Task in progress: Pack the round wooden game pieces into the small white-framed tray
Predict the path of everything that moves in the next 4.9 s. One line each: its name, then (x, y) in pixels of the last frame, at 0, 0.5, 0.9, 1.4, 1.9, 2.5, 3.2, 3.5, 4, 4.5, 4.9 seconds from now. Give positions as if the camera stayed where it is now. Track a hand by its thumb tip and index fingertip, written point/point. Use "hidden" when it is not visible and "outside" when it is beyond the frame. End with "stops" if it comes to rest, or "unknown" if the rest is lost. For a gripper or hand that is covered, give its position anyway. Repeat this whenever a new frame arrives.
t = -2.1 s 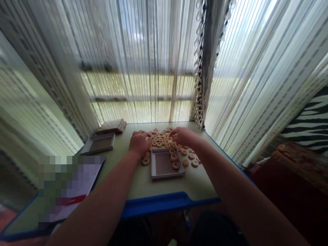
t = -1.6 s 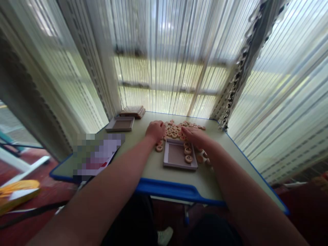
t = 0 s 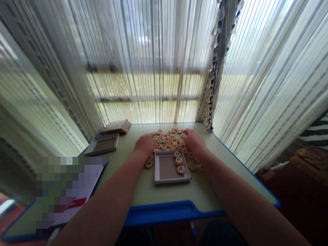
left hand: (150, 141)/(154, 136) (153, 141)/(156, 139) (156, 140)/(159, 136) (159, 142)/(163, 140) (160, 140)/(162, 140) (160, 140)/(162, 140) (156, 142)/(162, 140) (153, 139)/(161, 138) (151, 144)/(152, 145) (152, 153)/(157, 150) (153, 153)/(157, 151)
right hand: (185, 135)/(183, 133) (193, 138)/(190, 137) (190, 145)/(188, 142) (189, 146)/(188, 144) (190, 147)/(188, 145) (188, 149)/(187, 147) (191, 149)/(187, 148) (189, 147)/(184, 147) (190, 146)/(188, 146) (177, 144)/(175, 142) (173, 146)/(174, 145)

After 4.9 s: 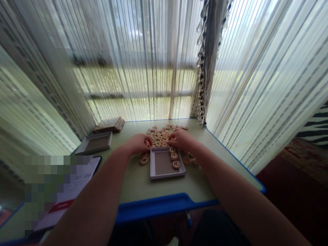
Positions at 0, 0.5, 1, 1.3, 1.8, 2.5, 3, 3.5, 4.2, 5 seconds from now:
left hand: (148, 149)/(152, 147) (150, 147)/(155, 144) (153, 145)/(155, 145) (155, 143)/(153, 145) (155, 142)/(152, 146) (156, 135)/(153, 140) (156, 144)/(157, 145) (152, 141)/(151, 143) (139, 124)/(145, 134) (145, 130)/(145, 135)
right hand: (168, 142)/(170, 141) (168, 142)/(169, 139) (170, 140)/(169, 138) (178, 134)/(173, 133) (190, 125)/(188, 123) (175, 137)/(174, 136) (172, 140)/(166, 139) (168, 137)/(166, 139) (180, 131)/(177, 129) (191, 133)/(187, 129)

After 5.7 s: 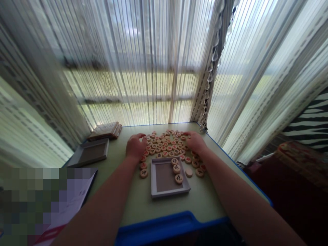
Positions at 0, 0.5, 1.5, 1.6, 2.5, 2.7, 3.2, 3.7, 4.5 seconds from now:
small white-framed tray: (169, 177) (169, 177) (169, 177) (169, 177) (166, 171) (163, 167) (160, 164) (161, 165) (162, 169)
round wooden game piece: hidden hidden hidden (183, 139) (179, 139) (179, 139) (172, 146) (169, 161) (170, 161)
left hand: (146, 137)/(145, 136) (151, 139)/(150, 138) (153, 140)/(152, 141) (157, 142)/(156, 142) (159, 155)/(159, 156) (156, 152)/(155, 154) (152, 149)/(151, 149) (154, 149)/(151, 152) (160, 165)/(164, 160)
right hand: (188, 139)/(183, 134) (183, 141)/(182, 140) (181, 142)/(179, 140) (181, 143)/(180, 141) (177, 143)/(177, 139) (177, 143)/(177, 140) (171, 157)/(169, 147) (170, 164)/(171, 159) (175, 166)/(173, 161)

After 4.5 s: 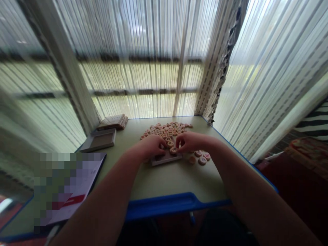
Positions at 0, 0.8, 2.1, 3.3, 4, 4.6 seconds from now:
left hand: (164, 153)/(168, 149) (171, 152)/(164, 151) (171, 153)/(164, 150) (170, 150)/(164, 150) (168, 145)/(163, 147) (168, 142)/(163, 144)
right hand: (178, 154)/(177, 150) (177, 151)/(177, 147) (174, 151)/(175, 148) (175, 152)/(175, 147) (181, 141)/(178, 141) (176, 134)/(174, 136)

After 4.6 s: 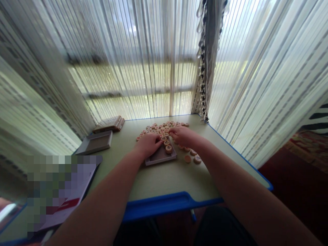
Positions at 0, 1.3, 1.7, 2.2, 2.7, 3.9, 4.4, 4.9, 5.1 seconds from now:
left hand: (164, 142)/(159, 144) (165, 145)/(161, 146) (166, 146)/(163, 147) (164, 142)/(165, 143) (164, 143)/(166, 143) (163, 146)/(166, 145) (166, 148)/(167, 148) (160, 138)/(161, 137) (150, 129)/(151, 129)
right hand: (171, 134)/(170, 136) (168, 132)/(169, 136) (168, 132)/(170, 138) (169, 133)/(171, 138) (171, 138)/(168, 138) (171, 139)/(168, 138) (175, 139)/(168, 137) stops

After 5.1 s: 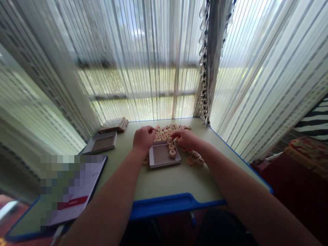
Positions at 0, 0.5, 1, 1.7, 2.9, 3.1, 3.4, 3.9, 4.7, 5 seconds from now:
left hand: (154, 131)/(154, 130) (149, 133)/(153, 132) (158, 131)/(159, 138) (150, 125)/(155, 134) (151, 140)/(157, 140) (155, 137)/(160, 138) (151, 137)/(155, 136) (146, 136)/(151, 132) (162, 133)/(158, 140) (164, 135)/(158, 140)
right hand: (179, 140)/(171, 137) (179, 139)/(173, 137) (177, 139)/(169, 137) (178, 140)/(171, 138) (178, 138)/(173, 138) (177, 139)/(172, 138) (177, 138)/(172, 138) (178, 138)/(173, 137) (191, 131)/(188, 124) (189, 130)/(186, 125)

